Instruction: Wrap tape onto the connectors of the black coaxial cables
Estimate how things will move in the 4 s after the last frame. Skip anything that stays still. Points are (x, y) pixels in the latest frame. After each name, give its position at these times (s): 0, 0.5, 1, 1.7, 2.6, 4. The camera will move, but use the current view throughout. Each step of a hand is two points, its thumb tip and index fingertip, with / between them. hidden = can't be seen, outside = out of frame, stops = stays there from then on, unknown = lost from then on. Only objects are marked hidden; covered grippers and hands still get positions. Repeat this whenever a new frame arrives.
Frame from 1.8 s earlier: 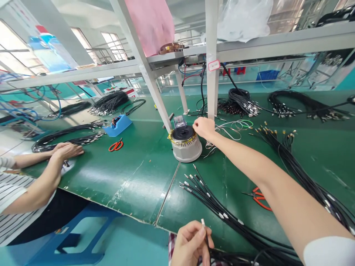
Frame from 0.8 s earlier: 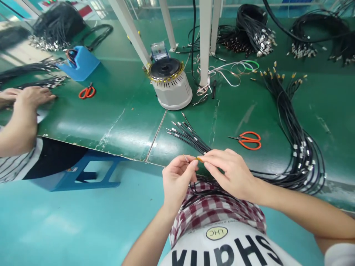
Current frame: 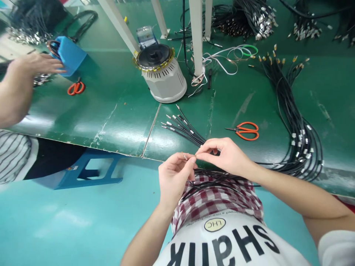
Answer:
black coaxial cable: (192, 184) (197, 189) (199, 192) (199, 191) stops
left hand: (196, 158)/(195, 161) (198, 164)/(193, 154) (200, 165)/(195, 156) (202, 165)/(195, 156) (197, 161)/(195, 157) (198, 163)/(196, 164)
right hand: (197, 158)/(197, 158) (203, 160)/(202, 157) (199, 165)/(201, 162) (197, 163)/(200, 162) (198, 163)/(202, 163) (199, 157)/(198, 159)

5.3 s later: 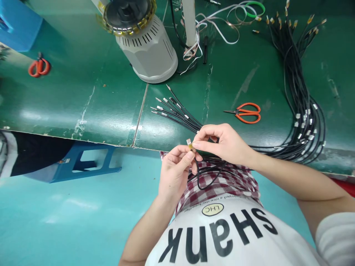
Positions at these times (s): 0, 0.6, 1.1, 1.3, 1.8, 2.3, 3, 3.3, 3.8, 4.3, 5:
orange-handled scissors: (246, 113) (246, 113) (246, 113) (246, 113) (246, 113) (246, 113) (246, 113) (246, 113) (246, 113) (247, 118) (247, 144)
black coaxial cable: (198, 181) (197, 180) (196, 184) (194, 187) (180, 176) (184, 179) (184, 179) (184, 179) (184, 179) (184, 179) hidden
black coaxial cable: hidden hidden hidden hidden hidden hidden (203, 135) (196, 133) (190, 162) (189, 139) (199, 149)
black coaxial cable: hidden hidden hidden hidden (204, 127) (203, 109) (207, 119) stops
piece of yellow tape: (191, 146) (192, 147) (193, 150) (183, 155) (169, 157) (156, 159) stops
left hand: (194, 152)/(192, 153) (195, 153)/(195, 154) (193, 155)/(195, 156) (179, 157)/(187, 155) (169, 164)/(166, 175) (182, 147)/(190, 153) (185, 149)/(187, 151) (166, 137)/(170, 130) (172, 136)/(185, 133) (201, 137)/(204, 129) (217, 150)/(216, 149)
right hand: (194, 146)/(196, 150) (192, 150)/(194, 150) (196, 135)/(196, 138) (197, 133)/(203, 128) (201, 130)/(203, 132) (205, 117)/(204, 111) (193, 130)/(193, 127) (194, 133)/(196, 133) (212, 162)/(210, 157) (258, 123)/(251, 116) (248, 160)/(247, 142)

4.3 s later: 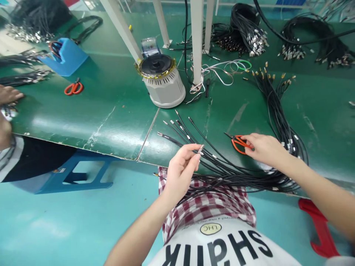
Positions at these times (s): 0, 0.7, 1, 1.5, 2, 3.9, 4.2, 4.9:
orange-handled scissors: (239, 143) (236, 164) (237, 166) (237, 169) (237, 169) hidden hidden (241, 137)
black coaxial cable: (191, 157) (198, 166) (199, 167) (199, 169) (199, 170) (171, 183) (169, 179) (185, 180)
left hand: (200, 156)/(203, 149) (212, 167)/(211, 167) (213, 170)/(212, 169) (213, 172)/(212, 170) (212, 173)/(211, 171) (168, 155)/(184, 155) (172, 160)/(183, 163) (181, 155)/(186, 162)
right hand: (248, 147)/(243, 141) (237, 178)/(236, 163) (234, 174)/(247, 166) (232, 175)/(250, 170) (233, 177)/(251, 172) unknown

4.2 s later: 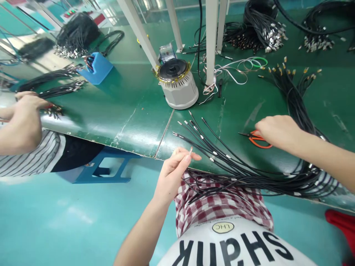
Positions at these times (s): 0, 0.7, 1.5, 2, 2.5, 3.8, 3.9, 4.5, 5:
black coaxial cable: (189, 174) (202, 177) (195, 164) (208, 175) (218, 185) stops
piece of yellow tape: hidden hidden (181, 45) (207, 142) (212, 157) stops
left hand: (191, 157)/(200, 160) (198, 153)/(202, 160) (195, 148)/(198, 155) (204, 154)/(201, 145) (213, 162)/(207, 152) (213, 163)/(208, 155) (214, 163)/(208, 155) (209, 159)/(208, 155) (209, 159)/(209, 156)

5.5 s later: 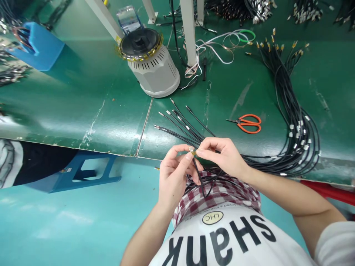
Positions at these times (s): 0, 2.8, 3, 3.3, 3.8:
black coaxial cable: (202, 185) (166, 202) (167, 191) (167, 177) hidden
black coaxial cable: hidden (180, 142) (188, 142) (188, 141) (170, 150)
left hand: (192, 154)/(192, 150) (164, 179)/(174, 180) (162, 169)/(165, 178) (155, 165)/(157, 172) (162, 138)/(176, 145)
right hand: (196, 152)/(201, 158) (190, 154)/(195, 147) (194, 151)/(198, 148) (196, 144)/(198, 147) (185, 155)/(191, 162)

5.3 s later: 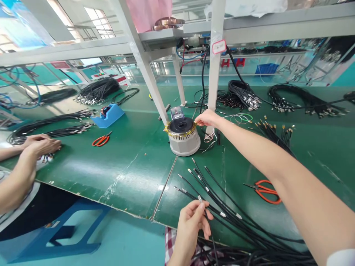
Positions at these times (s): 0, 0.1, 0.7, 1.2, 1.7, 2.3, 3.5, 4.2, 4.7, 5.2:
black coaxial cable: (211, 231) (212, 232) (228, 263) outside outside outside outside outside outside outside
piece of yellow tape: (195, 123) (195, 123) (223, 200) (233, 235) (233, 237) (232, 236) (230, 232) (230, 233) (232, 239) (209, 239)
left hand: (204, 202)/(210, 206) (205, 202)/(210, 206) (218, 223)/(219, 218) (239, 243)/(229, 222) (240, 245)/(230, 225) (238, 243)/(230, 225) (237, 244)/(230, 247) (235, 242)/(233, 242) (239, 252)/(240, 258) (213, 243)/(217, 238)
right hand: (194, 121)/(197, 123) (195, 122)/(198, 123) (223, 200)/(222, 198) (236, 238)/(238, 238) (235, 239)/(238, 239) (234, 239)/(238, 240) (234, 233)/(234, 236) (232, 235)/(233, 237) (236, 246)/(233, 243) (221, 219)/(223, 216)

